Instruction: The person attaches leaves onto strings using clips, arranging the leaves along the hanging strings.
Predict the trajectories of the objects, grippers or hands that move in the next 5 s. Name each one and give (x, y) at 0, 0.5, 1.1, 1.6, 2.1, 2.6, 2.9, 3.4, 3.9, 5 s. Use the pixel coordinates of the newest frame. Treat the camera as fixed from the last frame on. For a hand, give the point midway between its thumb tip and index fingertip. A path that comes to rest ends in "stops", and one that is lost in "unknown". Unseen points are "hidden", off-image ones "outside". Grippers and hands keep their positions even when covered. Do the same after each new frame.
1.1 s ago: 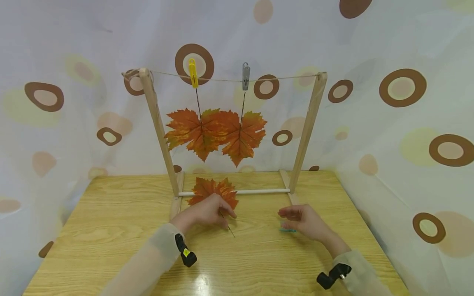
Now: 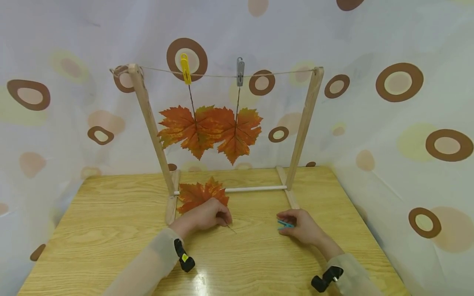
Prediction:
orange maple leaf: (203, 196) (196, 198) (205, 229) (220, 235) (236, 224) (241, 209) (246, 202) (256, 192) (260, 181) (278, 159)
blue clothespin: (285, 224) (284, 219) (283, 214) (284, 207) (285, 202) (290, 193) (298, 178) (304, 156) (316, 122) (309, 72)
left hand: (235, 220) (240, 207) (243, 198) (245, 189) (253, 179) (255, 167) (258, 161) (266, 151) (272, 140) (288, 115)
right hand: (281, 220) (283, 216) (283, 211) (285, 204) (284, 202) (289, 188) (297, 172) (301, 151) (314, 119) (309, 63)

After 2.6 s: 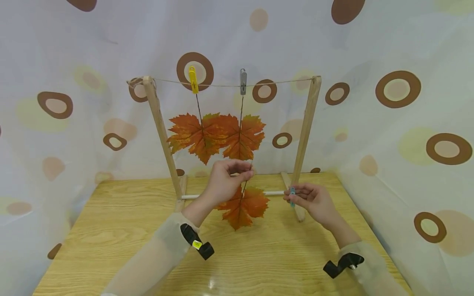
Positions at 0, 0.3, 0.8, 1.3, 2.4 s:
orange maple leaf: (243, 206) (246, 198) (255, 190) (259, 179) (276, 161)
blue clothespin: (293, 196) (299, 180) (303, 158) (313, 126) (305, 81)
left hand: (258, 170) (261, 164) (269, 154) (274, 144) (289, 120)
right hand: (292, 191) (299, 175) (303, 155) (314, 123) (306, 72)

